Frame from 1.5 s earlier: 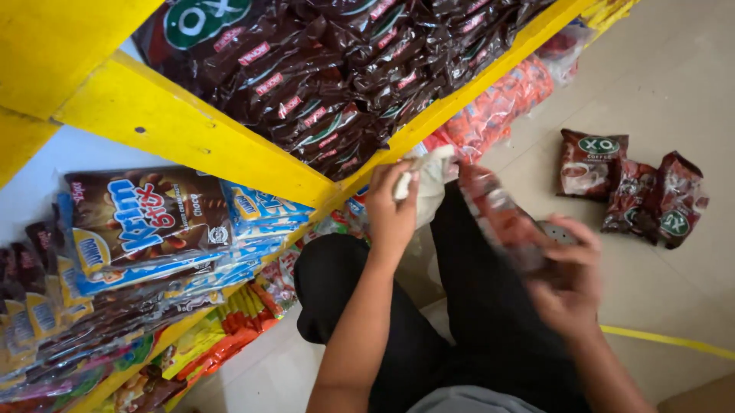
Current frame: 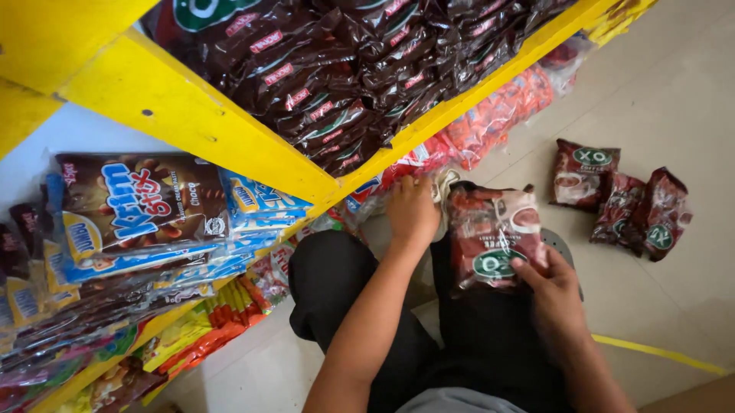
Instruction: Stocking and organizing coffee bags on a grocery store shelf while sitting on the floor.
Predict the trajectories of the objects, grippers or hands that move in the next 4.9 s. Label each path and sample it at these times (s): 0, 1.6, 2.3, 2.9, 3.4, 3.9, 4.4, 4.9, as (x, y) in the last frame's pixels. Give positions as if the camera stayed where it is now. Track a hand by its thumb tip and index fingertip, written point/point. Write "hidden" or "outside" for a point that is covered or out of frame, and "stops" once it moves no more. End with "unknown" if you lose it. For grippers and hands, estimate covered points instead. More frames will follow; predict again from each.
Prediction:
off-white wiping cloth: (443, 186) (454, 200) (441, 207) (438, 207) (446, 206) (437, 197) (524, 246) (448, 185)
brown X.O. coffee candy bag: (585, 174) (585, 174) (574, 189) (569, 182) (565, 153) (497, 228) (475, 218) (478, 230)
left hand: (428, 201)/(426, 184) (445, 207)/(436, 191) (433, 214)/(432, 194) (429, 215)/(428, 195) (439, 211)/(435, 196) (427, 202)/(426, 192) (507, 245)/(519, 235) (441, 194)/(435, 178)
right hand: (519, 264)/(522, 247) outside (562, 203)/(554, 217) (573, 187)/(562, 195) (589, 175)/(585, 169) (529, 249)/(523, 241) (516, 251)/(521, 243) (510, 243)/(512, 249)

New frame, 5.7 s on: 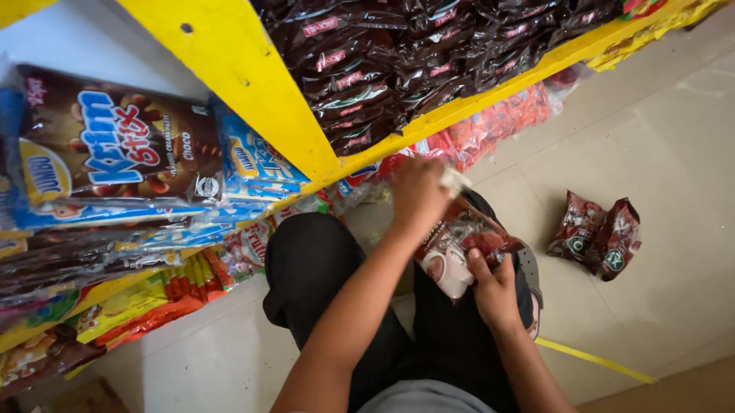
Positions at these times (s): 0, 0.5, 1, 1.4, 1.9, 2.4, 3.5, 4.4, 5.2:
off-white wiping cloth: (452, 180) (514, 273) (444, 186) (408, 166) (474, 218) (463, 197) (431, 175) (462, 178) (411, 173)
brown X.O. coffee candy bag: (465, 243) (459, 218) (473, 235) (449, 211) (451, 197) (457, 226) (459, 226) (498, 245) (580, 54)
left hand: (447, 187)/(441, 175) (502, 280)/(514, 264) (428, 195)/(429, 177) (405, 151)/(393, 147) (489, 251)/(501, 238) (451, 203)/(456, 178) (447, 198)/(430, 165) (458, 188)/(457, 168) (425, 151)/(407, 140)
right hand: (471, 253)/(479, 248) (493, 267)/(493, 267) (491, 245)/(499, 240) (473, 281)/(442, 256) (489, 246)/(534, 218) (444, 239)/(500, 203) (480, 238)/(511, 219) (535, 253)/(528, 240) (601, 99)/(645, 51)

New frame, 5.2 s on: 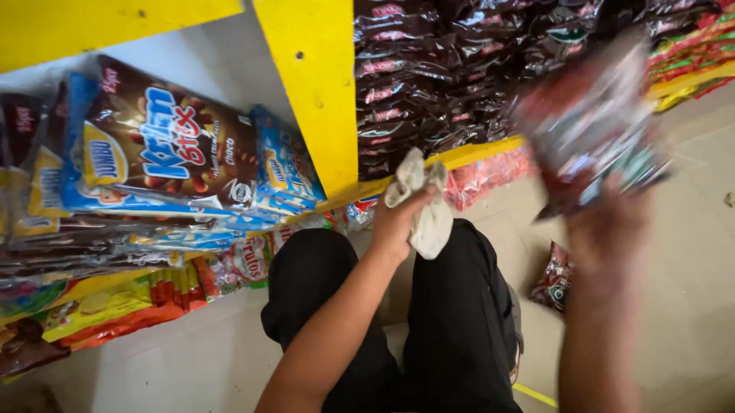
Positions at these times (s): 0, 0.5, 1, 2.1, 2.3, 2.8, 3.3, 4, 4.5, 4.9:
off-white wiping cloth: (423, 206) (433, 210) (432, 215) (452, 246) (441, 224) (510, 313) (461, 243) (446, 215) (467, 251) (493, 272)
brown X.O. coffee candy bag: (597, 290) (597, 290) (597, 290) (603, 280) (594, 268) (464, 266) (493, 295) (494, 278) (488, 308) (457, 309)
left hand: (441, 188)/(421, 175) (451, 201)/(433, 183) (448, 200)/(428, 184) (467, 245)/(458, 231) (454, 213)/(446, 214) (495, 307)/(509, 293) (468, 241)/(457, 225) (429, 227)/(437, 218) (455, 269)/(466, 247) (480, 281)/(484, 268)

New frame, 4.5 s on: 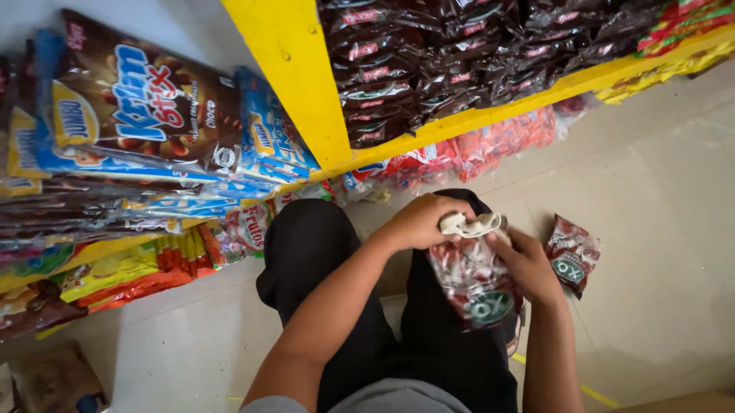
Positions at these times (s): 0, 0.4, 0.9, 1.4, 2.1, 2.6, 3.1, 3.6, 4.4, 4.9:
off-white wiping cloth: (471, 225) (496, 247) (428, 168) (491, 250) (456, 200) (490, 231) (500, 260) (426, 193) (507, 242) (451, 189)
brown X.O. coffee candy bag: (474, 279) (450, 282) (510, 235) (471, 207) (480, 238) (471, 249) (443, 242) (468, 249) (462, 212) (482, 226)
left hand: (457, 242)/(470, 221) (482, 256)/(487, 242) (423, 180)/(420, 162) (490, 255)/(489, 245) (434, 207)/(439, 190) (483, 223)/(494, 216) (488, 261)/(497, 256) (417, 184)/(420, 176) (494, 246)/(502, 225) (428, 188)/(430, 167)
right hand: (483, 234)/(483, 240) (492, 260)/(501, 245) (548, 269)/(570, 261) (476, 259)/(485, 251) (506, 280)/(528, 273) (488, 264)/(510, 251) (484, 283)/(496, 247) (482, 262)/(512, 236) (465, 272)/(478, 257) (456, 263)/(465, 252)

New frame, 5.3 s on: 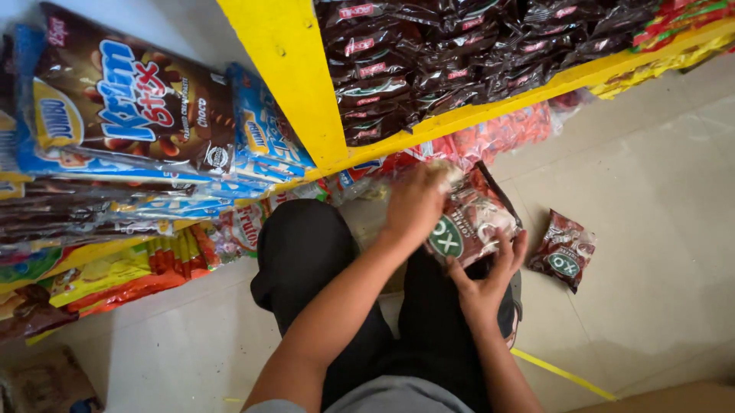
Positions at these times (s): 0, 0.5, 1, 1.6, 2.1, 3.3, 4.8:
off-white wiping cloth: (446, 174) (490, 212) (438, 183) (441, 186) (444, 189) (467, 213) (475, 203)
brown X.O. coffee candy bag: (471, 220) (470, 220) (490, 216) outside outside outside hidden
brown X.O. coffee candy bag: (564, 249) (564, 249) (564, 249) (564, 249) (564, 249) (564, 249) (469, 238)
left hand: (446, 186)/(447, 172) (466, 214)/(478, 206) (427, 188)/(425, 175) (437, 180)/(431, 169) (442, 183)/(437, 170) (466, 216)/(467, 194) (487, 239)/(492, 195)
right hand: (447, 260)/(496, 231) (445, 264)/(503, 226) (491, 259)/(540, 220) (598, 39)/outside outside (558, 189)/(584, 176) (503, 244)/(500, 218)

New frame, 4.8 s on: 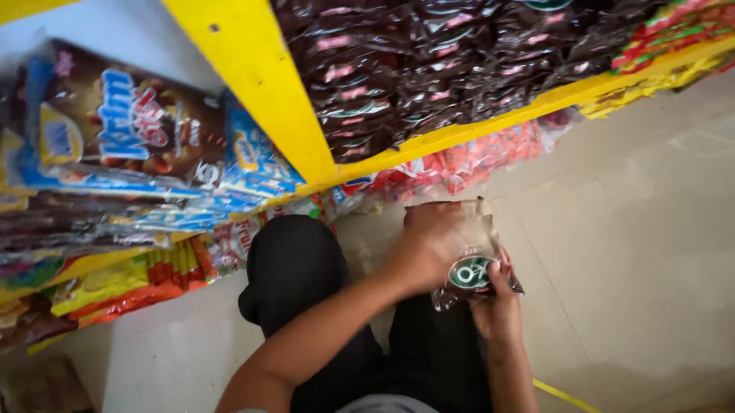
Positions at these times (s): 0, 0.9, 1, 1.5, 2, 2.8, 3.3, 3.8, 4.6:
off-white wiping cloth: (462, 225) (460, 223) (445, 208) (469, 231) (420, 190) (487, 242) (469, 230) (451, 234) (476, 284)
brown X.O. coffee candy bag: (462, 257) (458, 281) (457, 276) (471, 256) (458, 257) (466, 246) (479, 248) (500, 264) (428, 256)
left hand: (474, 260)/(477, 217) (446, 222)/(451, 212) (445, 213)/(440, 194) (465, 254)/(464, 202) (410, 204)/(410, 192) (467, 273)/(467, 268) (449, 235)/(461, 220) (455, 261)/(461, 197) (469, 280)/(473, 269)
right hand: (492, 264)/(491, 238) (469, 282)/(469, 260) (473, 282)/(472, 261) (448, 281)/(459, 264) (444, 300)/(473, 266) (497, 279)/(504, 271) (487, 276)/(504, 260) (525, 280)/(517, 265) (471, 292)/(462, 301)

